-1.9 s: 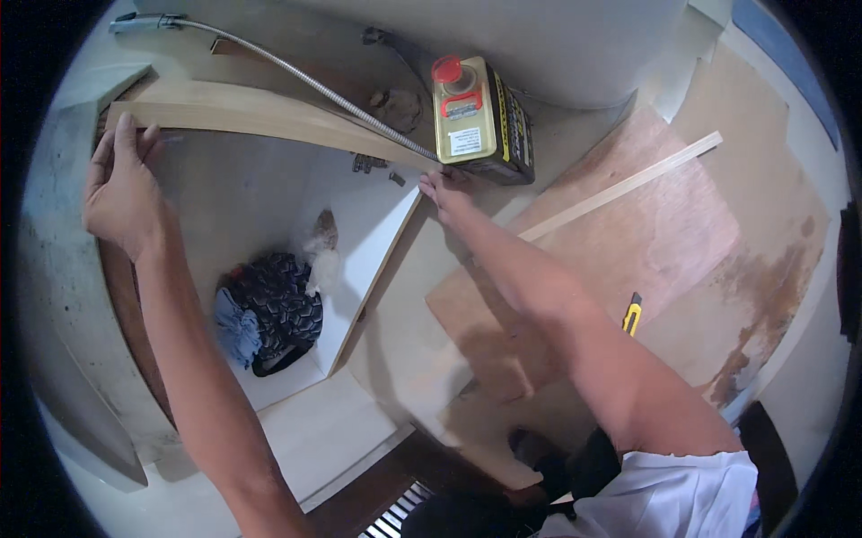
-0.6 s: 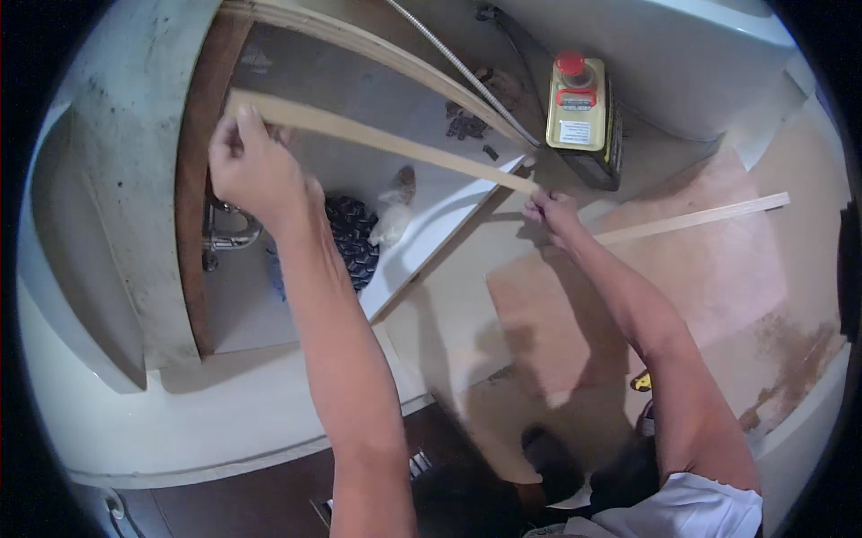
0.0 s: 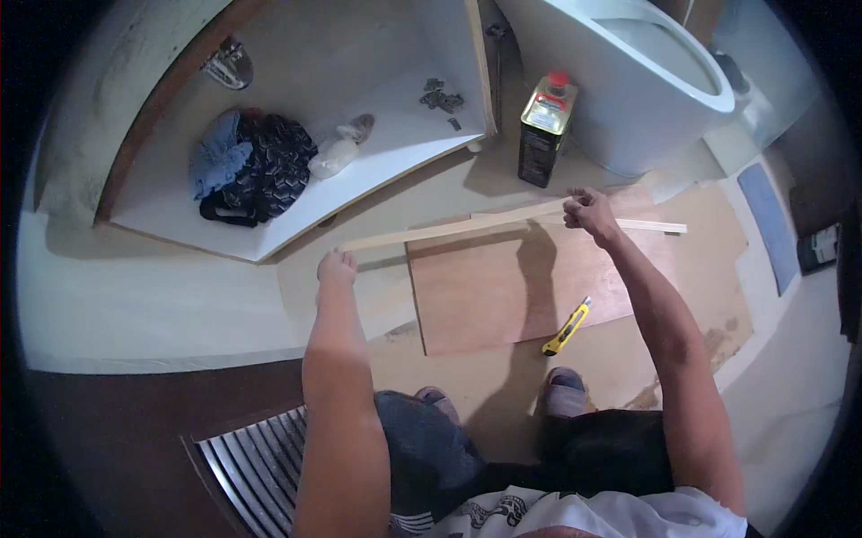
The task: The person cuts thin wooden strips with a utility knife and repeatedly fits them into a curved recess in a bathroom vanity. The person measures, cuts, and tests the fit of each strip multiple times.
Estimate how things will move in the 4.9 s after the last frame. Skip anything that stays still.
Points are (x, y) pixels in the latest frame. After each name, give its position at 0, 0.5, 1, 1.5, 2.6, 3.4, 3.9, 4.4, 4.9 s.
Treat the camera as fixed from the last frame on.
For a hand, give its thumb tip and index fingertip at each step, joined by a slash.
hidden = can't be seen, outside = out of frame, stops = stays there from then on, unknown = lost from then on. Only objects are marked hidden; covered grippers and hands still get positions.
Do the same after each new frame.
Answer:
short thin wooden strip: (458, 227) (492, 214) (470, 216) (482, 222) (522, 239) stops
left hand: (329, 250)/(332, 246) (374, 201)/(376, 202) (360, 213)/(361, 211) (356, 211)/(362, 213) (404, 225)/(407, 224) stops
right hand: (567, 201)/(567, 200) (613, 221)/(614, 219) (595, 219)/(596, 220) (599, 230)/(599, 232) (633, 245)/(631, 243) (631, 241)/(631, 242) (636, 237)/(635, 234) stops

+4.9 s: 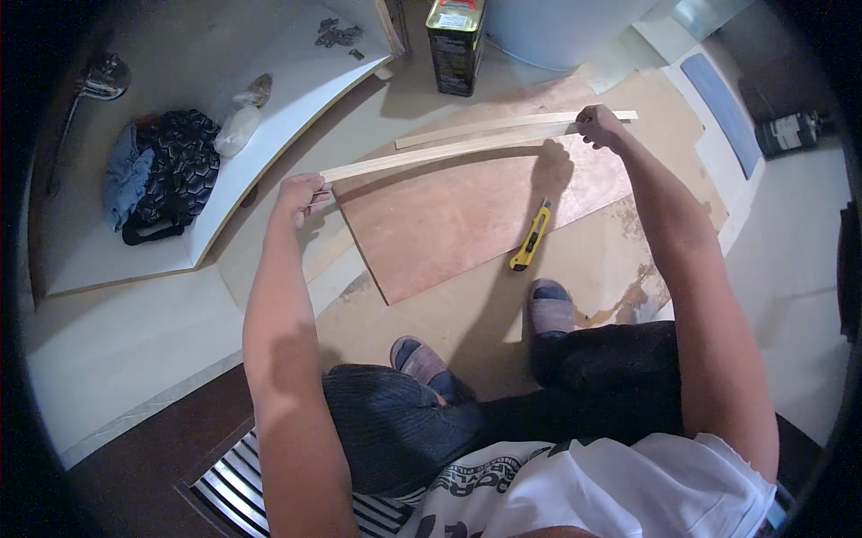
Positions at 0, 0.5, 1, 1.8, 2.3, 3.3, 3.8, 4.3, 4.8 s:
short thin wooden strip: (450, 149) (451, 157) (449, 156) (451, 159) (525, 208) stops
long thin wooden strip: hidden hidden hidden hidden hidden (407, 202) (407, 202) (407, 202) (427, 148)
plywood board: (481, 188) (481, 188) (481, 188) (481, 188) (481, 188) (480, 185) (525, 204) (558, 220) (542, 221)
yellow utility knife: (532, 237) (532, 237) (532, 237) (532, 237) (532, 237) (519, 233) (595, 250) (627, 263) (609, 267)
left hand: (321, 181)/(324, 179) (324, 182)/(327, 181) (324, 181)/(328, 183) (324, 187)/(325, 191) (304, 203)/(302, 194) (362, 257)/(365, 267) (441, 295)/(436, 302) (391, 253)/(385, 250) (330, 224)/(324, 222)
right hand: (579, 126)/(576, 125) (579, 130)/(576, 128) (578, 132)/(576, 130) (580, 129)/(575, 128) (594, 147)/(587, 137) (505, 235)/(514, 238) (582, 250)/(582, 250) (620, 257)/(618, 262) (602, 258)/(597, 262)

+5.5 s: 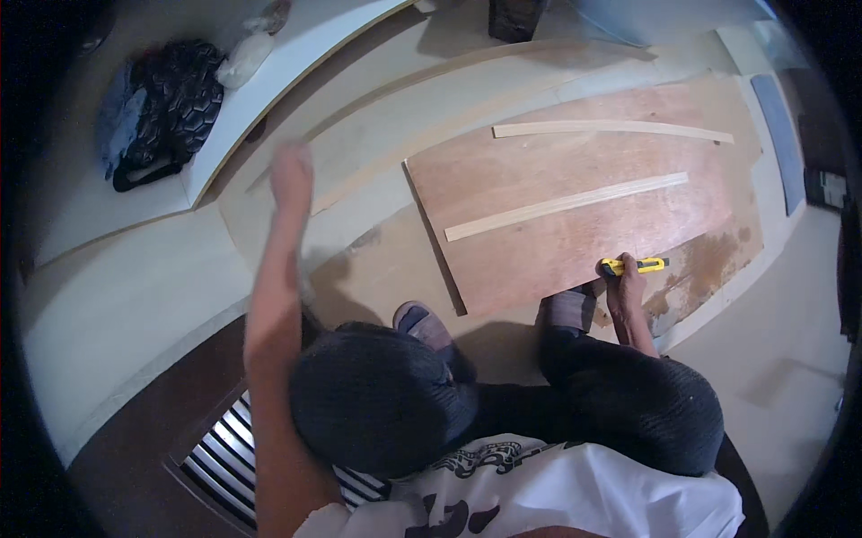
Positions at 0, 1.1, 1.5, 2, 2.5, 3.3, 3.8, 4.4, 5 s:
medium thin wooden strip: (616, 125) (616, 125) (616, 125) (616, 125) (616, 125) (616, 125) (621, 108) outside outside
long thin wooden strip: (451, 66) (457, 85) (449, 124) (424, 80) (422, 92) (438, 94) stops
plywood board: (572, 191) (571, 186) (565, 168) stops
yellow utility knife: (633, 265) (629, 262) (623, 246) (624, 248) (611, 243) stops
left hand: (309, 154)/(302, 141) (228, 196)/(230, 195) (246, 198)/(245, 193) (171, 231)/(173, 229) (261, 242)/(263, 241) (398, 235)/(398, 216) (365, 260)/(362, 254) (379, 41)/(358, 14) unknown
right hand: (623, 254)/(617, 257) (612, 250)/(609, 256) (603, 243)/(601, 248) (603, 252)/(618, 241) (626, 193)/(628, 180) (586, 195)/(582, 184) (578, 111)/(571, 96) outside outside

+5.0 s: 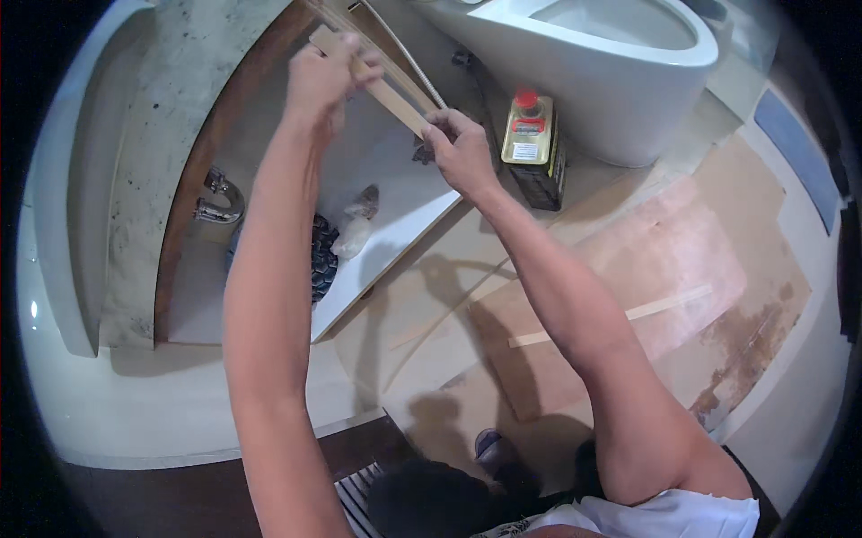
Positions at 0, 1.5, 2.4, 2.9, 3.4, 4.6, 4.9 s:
medium thin wooden strip: (418, 124) (428, 99) (424, 98) (432, 95) (432, 92) (429, 91) (417, 87)
left hand: (359, 35)/(362, 45) (322, 49)/(323, 11) (323, 44)/(317, 4) (324, 54)/(316, 10) (319, 54)/(312, 10) (310, 51)/(306, 8) (308, 51)/(307, 6)
right hand: (423, 131)/(423, 125) (451, 135)/(452, 133) (444, 132)/(443, 129) (457, 132)/(455, 127) (458, 126)/(458, 121) (448, 122)/(448, 117) (437, 117)/(446, 100)

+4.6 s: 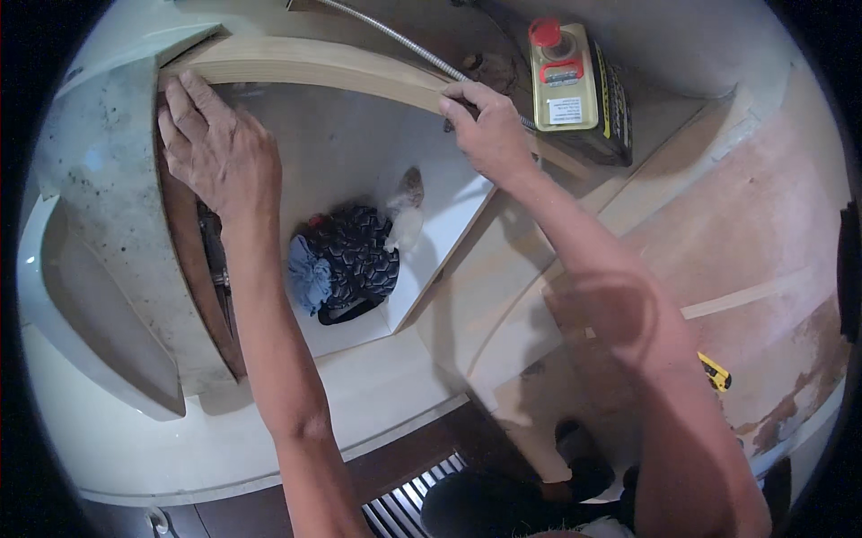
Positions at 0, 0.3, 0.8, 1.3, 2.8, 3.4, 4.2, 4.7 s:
medium thin wooden strip: (391, 85) (373, 88) (347, 82) (347, 72) (343, 88) (372, 93) (436, 93) (528, 182)
left hand: (230, 107)/(190, 75) (229, 107)/(188, 74) (215, 119)/(187, 86) (218, 117)/(187, 85) (210, 117)/(189, 83) (200, 121)/(187, 80) unknown
right hand: (448, 101)/(451, 92) (430, 102)/(436, 72) (370, 102)/(358, 68) (383, 94)/(377, 64) (380, 111)/(369, 80) (406, 110)/(409, 80) (496, 124)/(497, 106) (577, 208)/(581, 204)

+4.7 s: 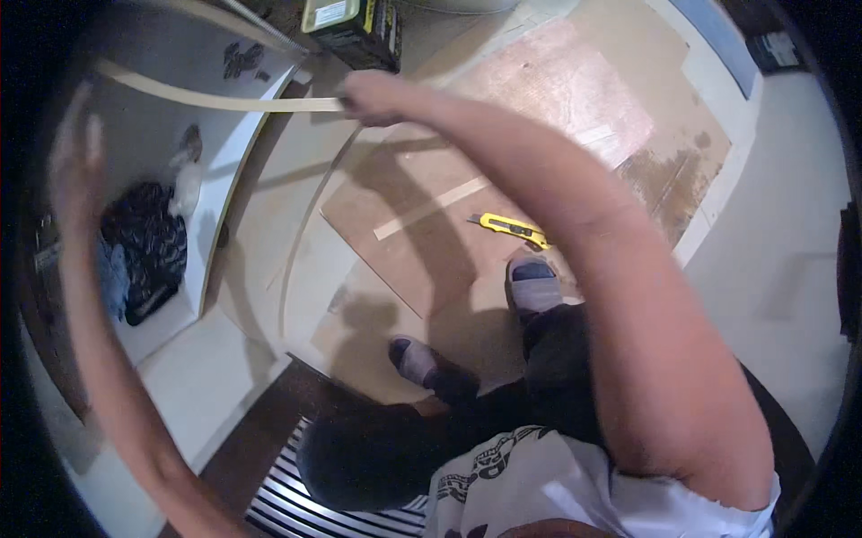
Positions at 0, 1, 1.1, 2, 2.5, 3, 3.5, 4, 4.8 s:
short thin wooden strip: (465, 192) (465, 192) (465, 192) (465, 192) (465, 192) (465, 192) (448, 202) (307, 135) (212, 29)
medium thin wooden strip: (303, 105) (485, 184) (488, 182) (463, 204) (481, 177) (462, 164) stops
long thin wooden strip: (330, 168) (330, 168) (330, 168) (343, 159) (338, 172) (416, 175) (382, 154) stops
left hand: (88, 117)/(84, 87) (347, 284)/(344, 271) (358, 292)/(354, 281) (293, 304)/(284, 295) (294, 298)/(293, 293) (339, 272)/(350, 264) (288, 279)/(279, 273) (204, 111)/(233, 96) unknown
right hand: (350, 110)/(354, 108) (561, 150)/(546, 142) (567, 153)/(552, 143) (537, 173)/(521, 164) (553, 136)/(540, 130) (536, 140)/(522, 131) (525, 178)/(515, 177) (374, 162)/(392, 159) (350, 102)/(352, 105)

